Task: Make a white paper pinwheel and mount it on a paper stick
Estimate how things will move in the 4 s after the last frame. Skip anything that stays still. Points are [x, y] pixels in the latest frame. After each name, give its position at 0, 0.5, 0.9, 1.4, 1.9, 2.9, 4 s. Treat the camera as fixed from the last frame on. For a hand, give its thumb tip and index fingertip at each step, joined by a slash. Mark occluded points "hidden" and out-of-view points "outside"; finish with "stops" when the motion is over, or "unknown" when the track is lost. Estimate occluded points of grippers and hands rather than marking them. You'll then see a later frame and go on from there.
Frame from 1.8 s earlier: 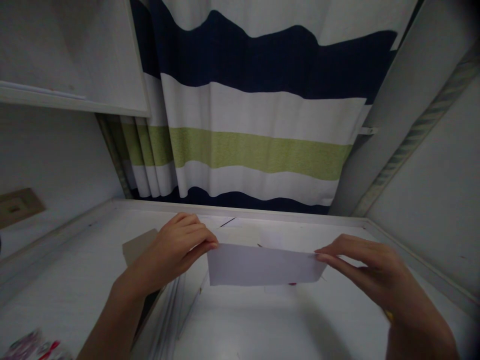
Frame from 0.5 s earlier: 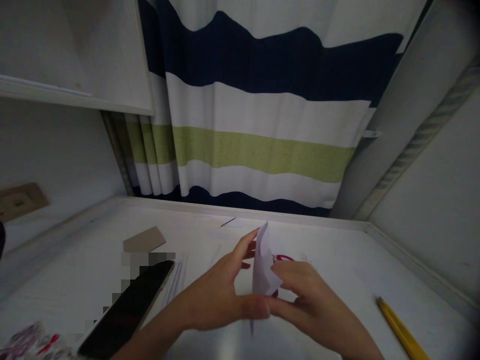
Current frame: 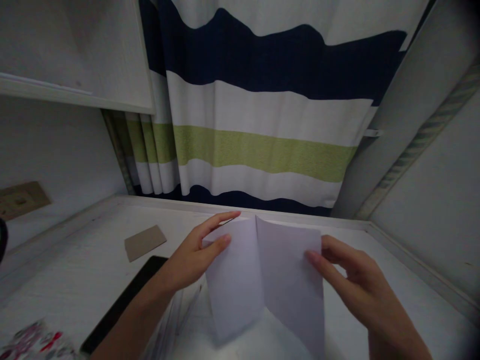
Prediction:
white paper sheet: [263, 277] [260, 286] [252, 302] [255, 313] [257, 318] [255, 319] [250, 316]
left hand: [232, 236]/[239, 216] [236, 237]/[241, 218] [245, 249]/[245, 255] [249, 259]/[250, 265] [251, 262]/[248, 269] [243, 265]/[248, 272] [253, 258]/[254, 267]
right hand: [308, 259]/[305, 264] [296, 251]/[286, 245] [283, 249]/[279, 227] [267, 263]/[254, 264] [265, 263]/[256, 264] [263, 265]/[260, 271] [261, 258]/[258, 264]

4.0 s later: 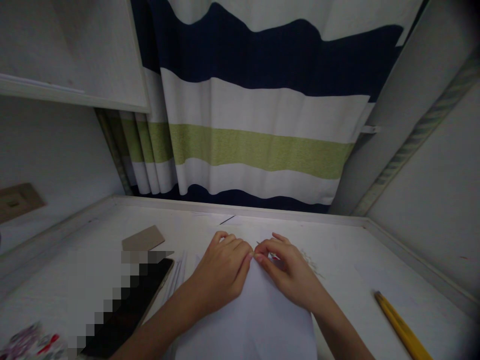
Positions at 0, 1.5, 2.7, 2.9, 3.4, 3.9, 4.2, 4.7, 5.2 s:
white paper sheet: [247, 315] [247, 345] [251, 349] [249, 339] [250, 340] [250, 342] [251, 340] [248, 337] [224, 342]
left hand: [250, 256]/[252, 265] [245, 306]/[245, 280] [247, 323]/[244, 294] [247, 332]/[242, 297] unknown
right hand: [259, 257]/[256, 262] [251, 307]/[247, 279] [256, 327]/[251, 293] [256, 326]/[251, 292] unknown

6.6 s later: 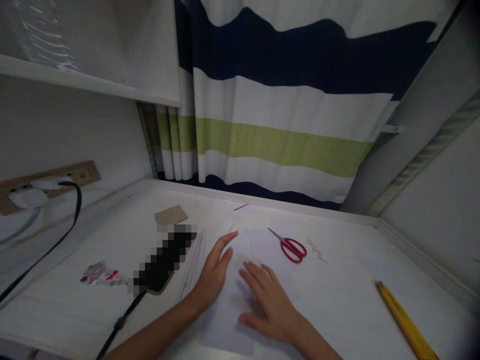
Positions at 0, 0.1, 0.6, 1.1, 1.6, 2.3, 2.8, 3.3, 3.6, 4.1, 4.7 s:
white paper sheet: [229, 298] [227, 302] [260, 250] [236, 207] [221, 194] [275, 240] [262, 235] [266, 257] [273, 250] [268, 233] [271, 242]
white paper half-sheet: [273, 264] [273, 264] [270, 261] [268, 259] [260, 232] hidden hidden hidden hidden hidden hidden
left hand: [233, 247]/[239, 234] [245, 237]/[251, 223] [256, 247]/[269, 216] [226, 202]/[228, 192] [213, 193]/[212, 185] [253, 211]/[258, 212] [253, 211]/[254, 204] [264, 233]/[272, 218] [268, 230]/[272, 213] [268, 214]/[271, 216] [269, 219]/[276, 217]
right hand: [247, 317]/[243, 275] [242, 348]/[235, 286] [277, 279]/[277, 261] [272, 275]/[266, 261] [256, 250]/[254, 237] [287, 222]/[281, 217] [293, 234]/[273, 225] [272, 246]/[264, 228] [275, 235]/[273, 234] [276, 221]/[274, 218] [273, 227]/[274, 223]

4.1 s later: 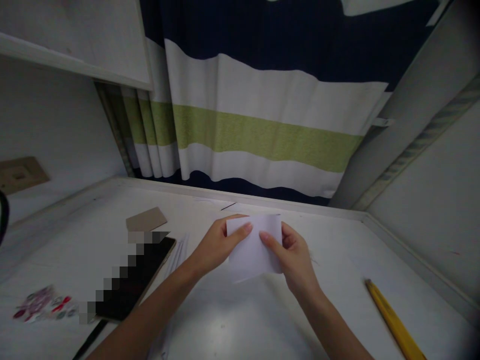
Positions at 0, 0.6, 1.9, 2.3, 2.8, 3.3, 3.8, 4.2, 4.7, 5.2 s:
white paper sheet: [254, 247] [257, 259] [260, 262] [260, 262] [260, 263] [261, 265] [266, 272] [264, 276] [260, 272] [251, 268]
left hand: [253, 225]/[258, 225] [255, 231]/[264, 226] [258, 238]/[269, 226] [256, 232]/[269, 228] [252, 228]/[266, 232] [249, 229]/[266, 230] [251, 231]/[265, 232] [249, 230]/[265, 233] [247, 227]/[262, 229] [241, 222]/[257, 224]
right hand: [263, 232]/[262, 227] [260, 241]/[261, 233] [263, 245]/[264, 236] [263, 244]/[265, 235] [264, 246]/[265, 235] [266, 245]/[265, 236] [283, 230]/[281, 247] [284, 229]/[287, 256] [276, 231]/[277, 258] [269, 235]/[270, 269]

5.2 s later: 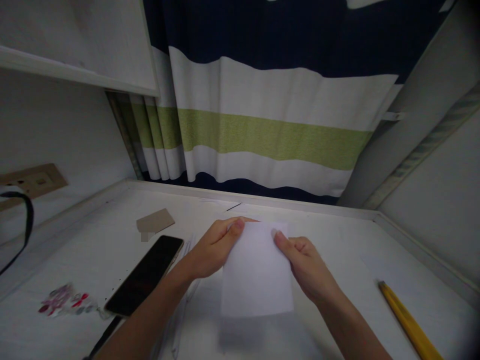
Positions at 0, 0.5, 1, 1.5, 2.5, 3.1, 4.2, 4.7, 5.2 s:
white paper sheet: [257, 268] [253, 258] [250, 256] [242, 242] [262, 252] [259, 271] [250, 258] [259, 276] [269, 272]
left hand: [246, 222]/[263, 224] [238, 214]/[252, 219] [234, 211]/[246, 216] [224, 205]/[236, 210] [249, 227]/[248, 217] [264, 250]/[263, 253] [242, 227]/[244, 230] [260, 249]/[265, 252] [259, 251]/[259, 254]
right hand: [275, 235]/[277, 269] [270, 241]/[269, 279] [269, 245]/[276, 291] [269, 247]/[286, 285] [281, 237]/[278, 241] [270, 254]/[264, 260] [275, 242]/[264, 237] [270, 254]/[264, 256] [276, 252]/[268, 255]

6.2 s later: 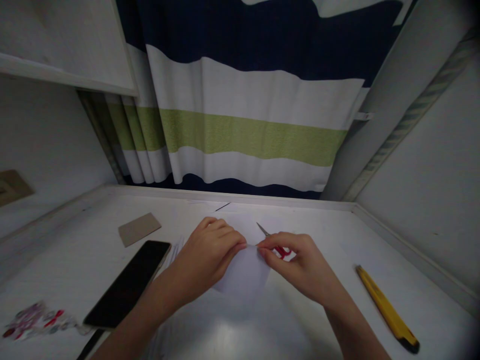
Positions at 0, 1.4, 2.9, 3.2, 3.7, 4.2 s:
white paper sheet: [245, 273] [250, 269] [238, 289] [247, 309] [236, 332] [236, 353]
left hand: [244, 249]/[245, 255] [231, 246]/[230, 251] [232, 271]/[237, 255] [236, 276]/[241, 266] [232, 304]/[233, 308] [238, 310]/[238, 323]
right hand: [264, 253]/[255, 255] [268, 246]/[264, 254] [245, 304]/[252, 306] [266, 282]/[269, 296] [263, 281]/[260, 267] [249, 314]/[245, 313]

